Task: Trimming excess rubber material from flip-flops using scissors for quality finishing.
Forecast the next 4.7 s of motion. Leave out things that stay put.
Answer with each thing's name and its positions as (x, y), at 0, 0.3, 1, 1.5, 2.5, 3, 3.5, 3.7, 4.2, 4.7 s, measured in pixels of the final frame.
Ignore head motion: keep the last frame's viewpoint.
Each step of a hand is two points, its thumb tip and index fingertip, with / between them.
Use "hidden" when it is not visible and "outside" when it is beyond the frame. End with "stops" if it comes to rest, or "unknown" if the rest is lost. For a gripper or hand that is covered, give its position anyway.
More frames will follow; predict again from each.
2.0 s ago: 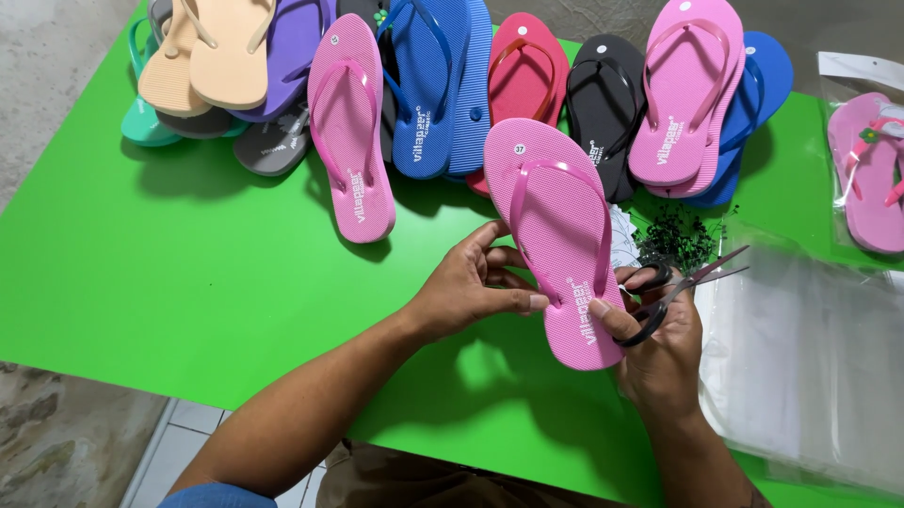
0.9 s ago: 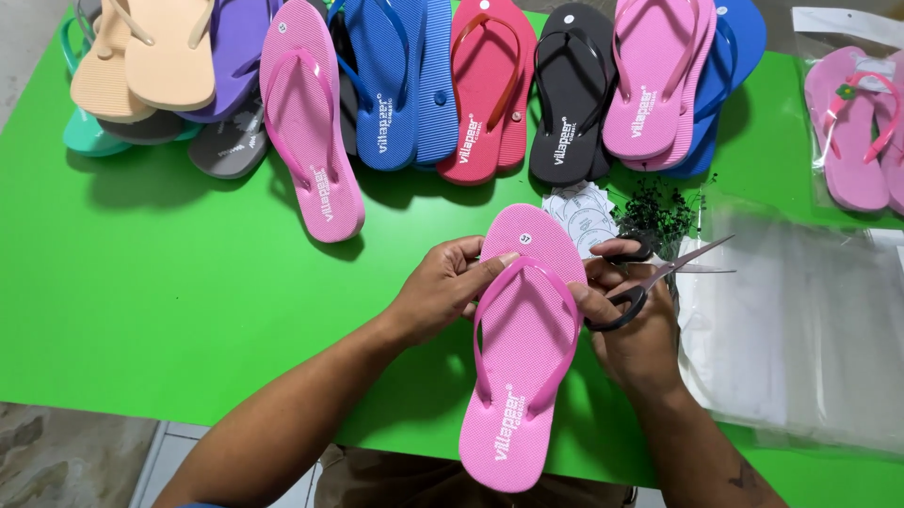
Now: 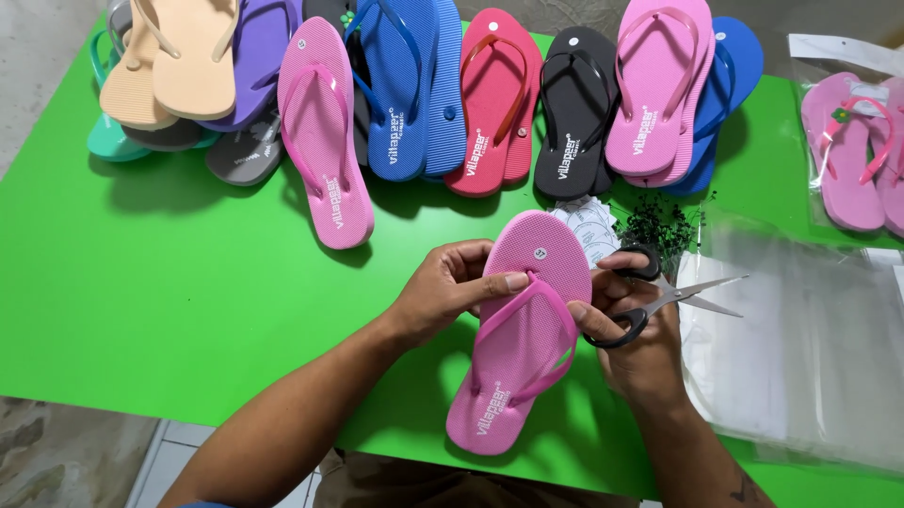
pink flip-flop: (518, 332) (522, 330) (525, 320) (490, 243) (491, 261) (506, 285) (495, 312) (492, 311) (493, 280) (496, 292)
black-handled scissors: (667, 295) (670, 302) (659, 310) (627, 269) (615, 227) (612, 225) (584, 221) (581, 221) (607, 210) (562, 233)
left hand: (534, 281)/(526, 275) (527, 308)/(525, 279) (525, 283)/(540, 250) (470, 220)/(470, 180) (460, 218)/(467, 195) (478, 238)/(499, 221) (482, 246)/(504, 241) (481, 237)/(508, 235) (500, 250)/(498, 218) (478, 247)/(502, 218)
right hand: (570, 302)/(603, 261) (575, 307)/(610, 267) (571, 299)/(613, 268) (578, 293)/(604, 296) (608, 262)/(632, 269) (594, 256)/(596, 262) (553, 250)/(568, 266) (548, 253)/(573, 274) (563, 245)/(568, 207) (528, 263)/(534, 245)

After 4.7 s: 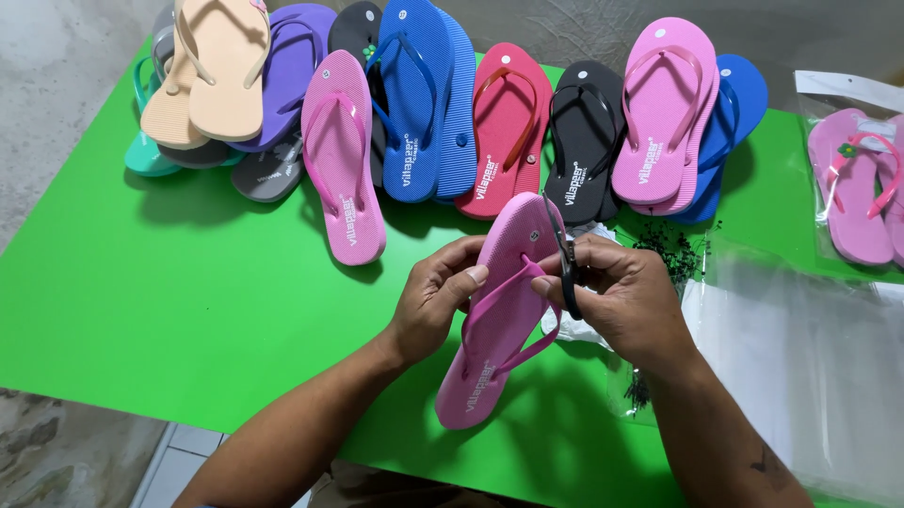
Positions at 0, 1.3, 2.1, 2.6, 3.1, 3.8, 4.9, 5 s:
pink flip-flop: (500, 310) (491, 319) (490, 318) (492, 336) (484, 385) stops
pink flip-flop: (342, 158) (342, 158) (342, 158) (342, 158) (335, 144) (466, 170) (562, 311) (556, 313)
black-handled scissors: (565, 257) (609, 315) (632, 293) (694, 242) (715, 228) (802, 187) (648, 225) (642, 227)
left hand: (485, 267)/(508, 240) (506, 313)/(514, 296) (506, 302)/(511, 288) (500, 276)/(496, 257) (392, 184)/(306, 148) (489, 249)/(416, 183) (545, 275)/(564, 273) (555, 283)/(559, 275)
right hand: (532, 284)/(539, 267) (615, 363)/(653, 322) (620, 318)/(669, 302) (660, 279)/(689, 281) (672, 267)/(709, 269) (729, 210)/(738, 211) (602, 262)/(660, 214) (595, 262)/(654, 216)

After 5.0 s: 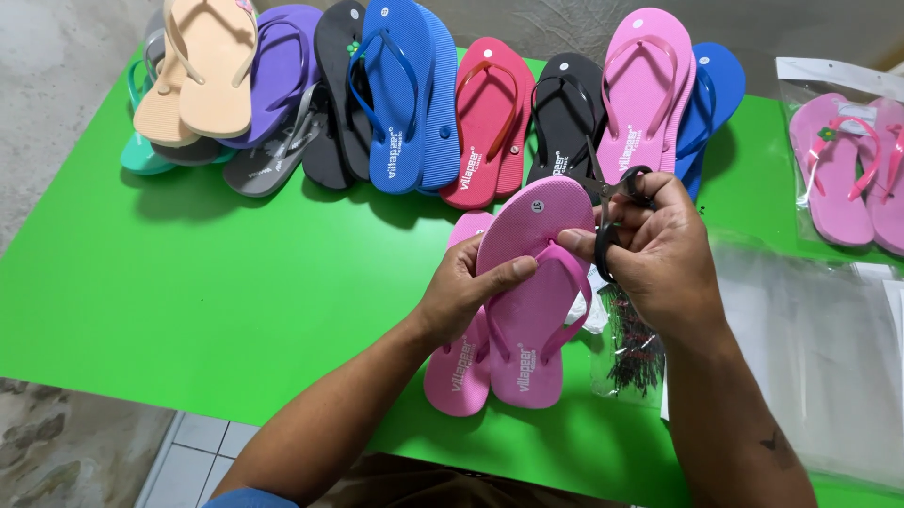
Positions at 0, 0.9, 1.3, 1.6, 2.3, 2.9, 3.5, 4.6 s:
pink flip-flop: (533, 292) (523, 304) (527, 305) (527, 306) (528, 305) (490, 317) (494, 271) (488, 262)
black-handled scissors: (610, 206) (632, 292) (626, 292) (622, 290) (669, 219) (658, 210) (655, 208) (631, 223)
left hand: (528, 262)/(535, 256) (533, 271)/(539, 262) (536, 275)/(543, 261) (537, 275)/(541, 261) (518, 254)/(534, 267) (480, 243)/(500, 246) (479, 230)/(493, 226) (436, 207)/(438, 195)
right hand: (567, 241)/(622, 196) (629, 339)/(682, 321) (625, 336)/(688, 312) (627, 333)/(686, 315) (637, 248)/(706, 273) (625, 241)/(676, 278) (622, 238)/(676, 274) (611, 253)/(615, 262)

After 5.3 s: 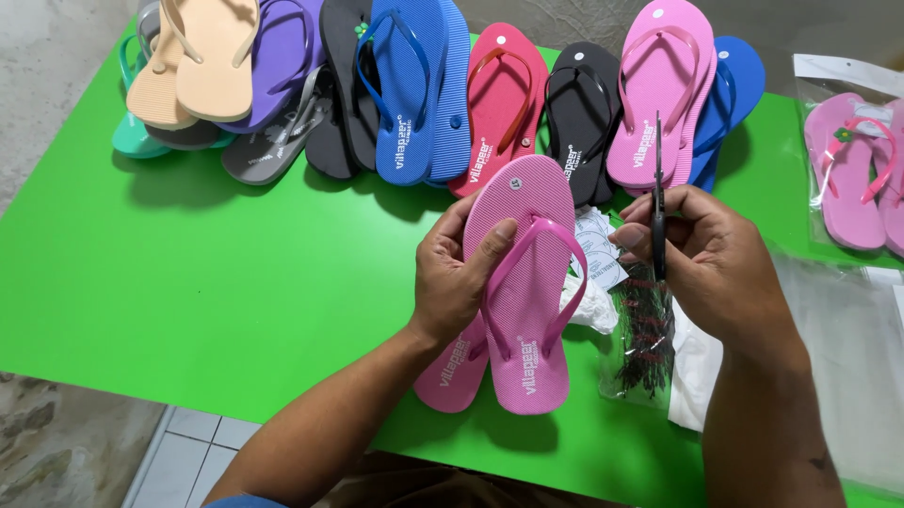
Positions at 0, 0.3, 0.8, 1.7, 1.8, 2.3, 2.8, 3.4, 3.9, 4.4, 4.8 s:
pink flip-flop: (521, 282) (532, 321) (495, 352) (504, 323) (499, 319) (511, 319) (516, 323) stops
black-handled scissors: (658, 205) (693, 195) (663, 214) (626, 201) (620, 201) (648, 214) (610, 283) (606, 283) (612, 279) (614, 292) (621, 310)
left hand: (509, 227)/(502, 190) (527, 241)/(538, 225) (528, 256)/(563, 276) (521, 251)/(531, 253) (524, 256)/(529, 260) (530, 253)/(543, 233) (541, 264)/(550, 238) (540, 265)/(552, 249) (540, 265)/(553, 249) (551, 273)/(564, 244) (552, 290)/(575, 264)
right hand: (626, 232)/(636, 227) (643, 228)/(641, 200) (591, 262)/(617, 214) (575, 228)/(602, 215) (575, 223)/(600, 218) (632, 240)/(657, 261) (598, 315)/(647, 290) (609, 312)/(645, 295) (616, 306)/(647, 295) (603, 327)/(650, 312) (634, 344)/(670, 332)

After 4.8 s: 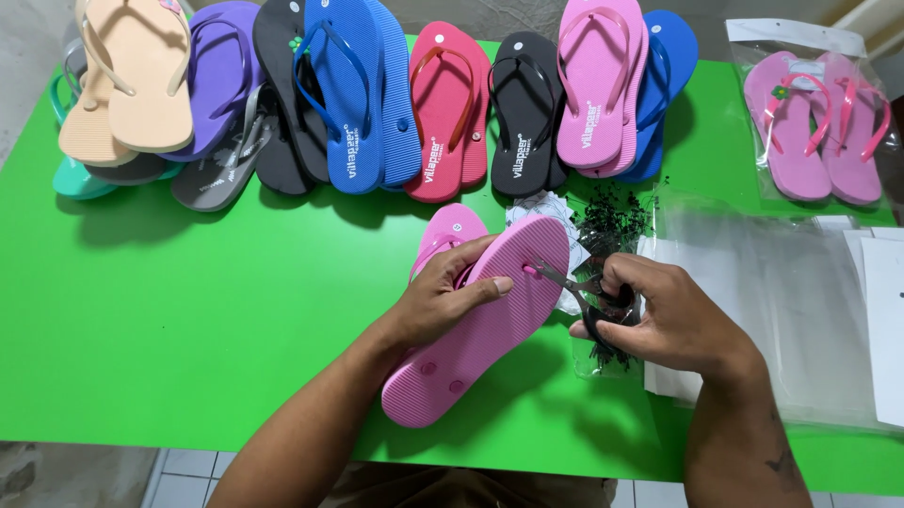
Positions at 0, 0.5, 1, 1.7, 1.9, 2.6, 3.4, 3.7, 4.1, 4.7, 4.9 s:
black-handled scissors: (583, 291) (598, 269) (578, 269) (542, 278) (539, 279) (541, 276) (559, 273) (553, 278) (552, 278) (559, 281) (560, 276)
left hand: (508, 281)/(529, 252) (497, 266)/(506, 230) (498, 255)/(503, 243) (492, 249)/(486, 239) (491, 249)/(482, 242) (494, 252)/(489, 242) (504, 263)/(501, 249) stops
right hand: (600, 323)/(630, 306) (607, 293)/(623, 289) (559, 299)/(616, 291) (540, 304)/(578, 296) (540, 303)/(577, 299) (540, 305)/(578, 287) (565, 297)/(594, 284) (557, 307)/(590, 279) (561, 314)/(587, 282) stops

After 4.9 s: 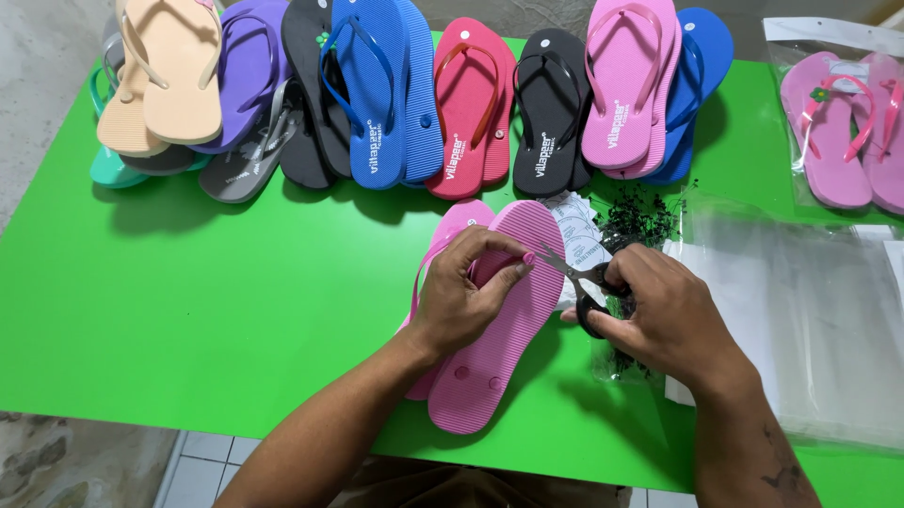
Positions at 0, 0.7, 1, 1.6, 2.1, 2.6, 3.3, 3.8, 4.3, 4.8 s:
pink flip-flop: (501, 320) (503, 324) (495, 294) (487, 242) (506, 214) (446, 184) (444, 185) (448, 201) (463, 194) (477, 198)
black-handled scissors: (581, 278) (581, 286) (620, 272) (612, 269) (665, 249) (636, 258) (554, 289) (552, 290) (583, 281) (648, 247)
left hand: (528, 265)/(525, 251) (532, 272)/(531, 256) (490, 231)/(485, 217) (439, 214)/(424, 181) (529, 245)/(524, 237) (495, 221)/(498, 226) (501, 228)/(504, 229) (507, 240)/(509, 231) (500, 230)/(506, 236) (510, 234)/(515, 234)
right hand: (584, 311)/(613, 290) (584, 318)/(620, 301) (594, 281)/(644, 286) (573, 301)/(598, 273) (600, 271)/(638, 253) (589, 286)/(612, 297) (541, 322)/(585, 314) (543, 325)/(581, 319) (563, 310)/(597, 324) (606, 267)/(639, 259)

